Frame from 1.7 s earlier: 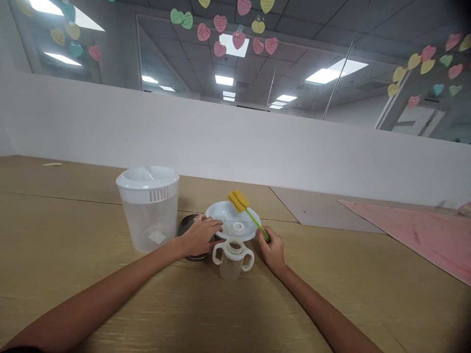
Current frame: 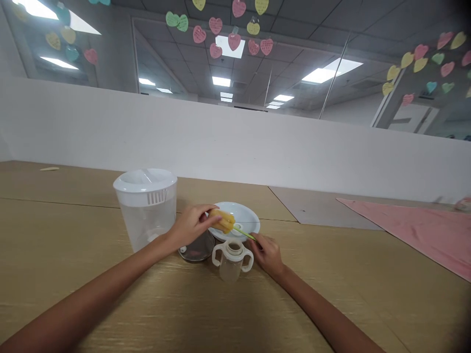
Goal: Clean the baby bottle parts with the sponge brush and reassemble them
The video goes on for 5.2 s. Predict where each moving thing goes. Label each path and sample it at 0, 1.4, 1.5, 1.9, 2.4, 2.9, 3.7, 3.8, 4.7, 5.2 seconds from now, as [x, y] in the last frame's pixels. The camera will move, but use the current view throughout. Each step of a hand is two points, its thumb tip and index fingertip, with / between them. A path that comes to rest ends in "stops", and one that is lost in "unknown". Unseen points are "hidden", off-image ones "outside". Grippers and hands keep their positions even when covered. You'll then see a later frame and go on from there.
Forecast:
yellow sponge brush with green handle: [234, 227] [248, 212] [248, 212] [247, 214] [242, 220] [244, 217] [244, 214] [246, 213] [247, 213] [242, 218]
clear dome bottle cap: [213, 217] hidden hidden hidden hidden hidden hidden hidden hidden [203, 247]
clear bottle nipple with straw: [228, 232] [228, 232] [228, 232] [226, 231] [214, 206] [209, 230] [210, 230] hidden hidden hidden
white bottle collar ring: [238, 227] [238, 227] [238, 227] [238, 227] [238, 227] [238, 227] [238, 227] [238, 227] [234, 230] [217, 209]
left hand: [220, 216]/[221, 211] [216, 226]/[221, 215] [224, 233]/[229, 224] [228, 237]/[232, 233] [215, 210]/[211, 201] [208, 233]/[211, 233] [211, 231]/[214, 232] [218, 230]/[220, 229] [238, 232]/[229, 237] [218, 208]/[217, 204]
right hand: [251, 241]/[247, 240] [259, 229]/[265, 241] [259, 230]/[265, 241] [258, 230]/[263, 242] [253, 236]/[254, 244] [256, 233]/[259, 244] [256, 233]/[260, 244] [257, 231]/[261, 243] [258, 230]/[263, 243] [254, 235]/[255, 244]

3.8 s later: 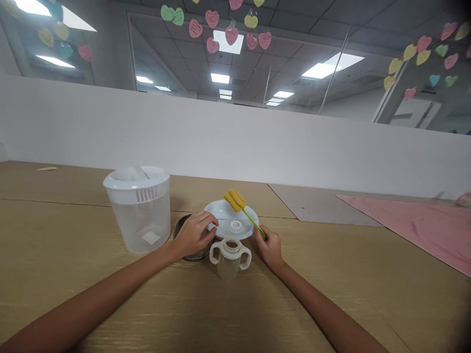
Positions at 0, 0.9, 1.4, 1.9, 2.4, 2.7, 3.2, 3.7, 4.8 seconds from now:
yellow sponge brush with green handle: [244, 211] [244, 210] [241, 215] [230, 230] [249, 209] [246, 210] [261, 208] [251, 211] [254, 229]
white bottle collar ring: [235, 226] [231, 228] [213, 207] [208, 211] [201, 232] [205, 243] [200, 246] stops
left hand: [215, 228]/[217, 228] [235, 230]/[226, 235] [214, 206]/[214, 202] [205, 212]/[208, 205] [200, 236]/[208, 226] [201, 251]/[213, 240] [202, 249]/[204, 248] [202, 230]/[199, 236] [196, 223]/[198, 222]
right hand: [255, 229]/[259, 240] [255, 228]/[261, 241] [251, 232]/[253, 242] [246, 240]/[245, 244] [258, 227]/[263, 241] [256, 228]/[262, 241] [266, 221]/[261, 230] [260, 229]/[256, 223] [260, 224]/[257, 218]

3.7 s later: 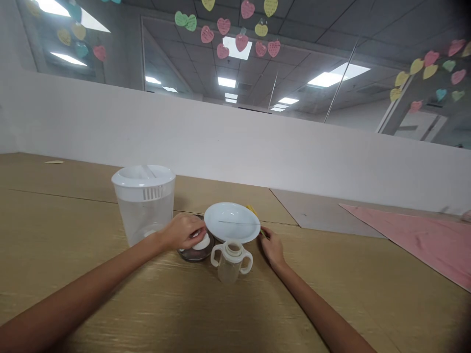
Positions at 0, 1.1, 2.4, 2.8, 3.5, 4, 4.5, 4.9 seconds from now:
yellow sponge brush with green handle: [254, 215] [257, 235] stops
clear bottle nipple with straw: hidden hidden [211, 219] [219, 227] [220, 231] [222, 235] [224, 236] [227, 239]
thin wire straw brush: [238, 223] [238, 223] [246, 220] [245, 225] [230, 262] [226, 250] [226, 245] [227, 245]
left hand: [204, 231]/[200, 237] [198, 224]/[200, 222] [214, 219]/[221, 218] [221, 228]/[222, 232] [218, 229]/[222, 234] [220, 231]/[224, 238] [223, 231]/[227, 238] [227, 235]/[232, 242]
right hand: [261, 233]/[257, 227] [261, 229]/[258, 223] [262, 232]/[258, 227] [263, 258]/[253, 257] [232, 308]/[229, 316] [235, 280]/[221, 281] [235, 265]/[223, 265] [235, 258]/[223, 260]

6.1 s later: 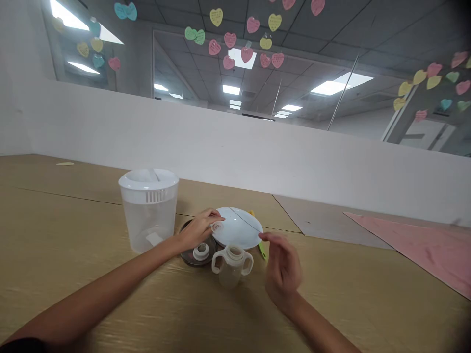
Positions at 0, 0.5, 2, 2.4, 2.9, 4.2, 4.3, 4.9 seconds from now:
clear bottle nipple with straw: [217, 227] [222, 233] [239, 242] [235, 251] stops
white bottle collar ring: [202, 252] [202, 252] hidden [201, 253] [208, 236] [256, 261] [258, 264] [264, 256]
thin wire straw brush: [247, 222] [245, 232] [240, 229] [239, 227] [239, 230] stops
left hand: [216, 224]/[226, 220] [223, 230]/[226, 232] [236, 244]/[240, 241] [214, 239]/[207, 240] [209, 230]/[207, 231] [236, 263]/[237, 274] [236, 262]/[234, 274] [237, 253]/[237, 229]
right hand: [274, 247]/[266, 242] [268, 233]/[263, 230] [258, 236]/[251, 236] [256, 238]/[249, 237] [258, 239]/[252, 235] [248, 270]/[251, 248] [249, 272]/[250, 248] [252, 261]/[262, 241]

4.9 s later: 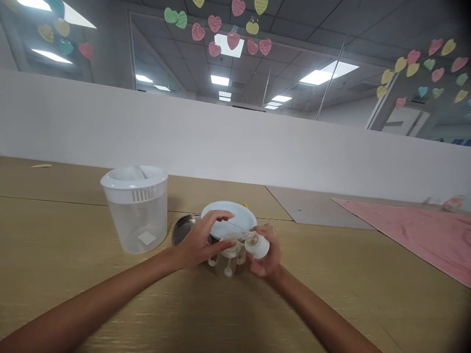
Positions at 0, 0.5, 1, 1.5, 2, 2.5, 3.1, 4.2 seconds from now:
clear bottle nipple with straw: [231, 244] [230, 229] [231, 229] [230, 233] stops
white bottle collar ring: [258, 245] [229, 238] stops
left hand: [232, 244]/[231, 221] [234, 261]/[223, 224] [235, 258]/[230, 235] [234, 258]/[227, 236] [233, 259]/[224, 233] [233, 258]/[227, 236] stops
right hand: [246, 252]/[255, 231] [232, 245]/[229, 230] [237, 253]/[239, 236] [238, 258]/[235, 254] [235, 266]/[229, 263] [238, 249]/[240, 243] [234, 257]/[238, 242] [241, 256]/[243, 240]

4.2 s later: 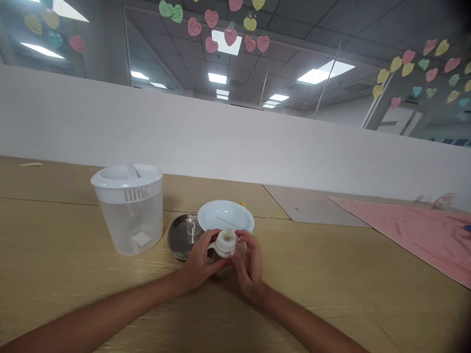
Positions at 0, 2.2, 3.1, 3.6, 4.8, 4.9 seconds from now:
clear dome bottle cap: [192, 231] hidden [228, 235] [228, 236] [226, 235] [224, 238]
right hand: [238, 256]/[240, 240] [226, 252]/[233, 235] [231, 251]/[232, 232] [233, 249]/[231, 234] [228, 253]/[230, 237] [226, 255]/[231, 236]

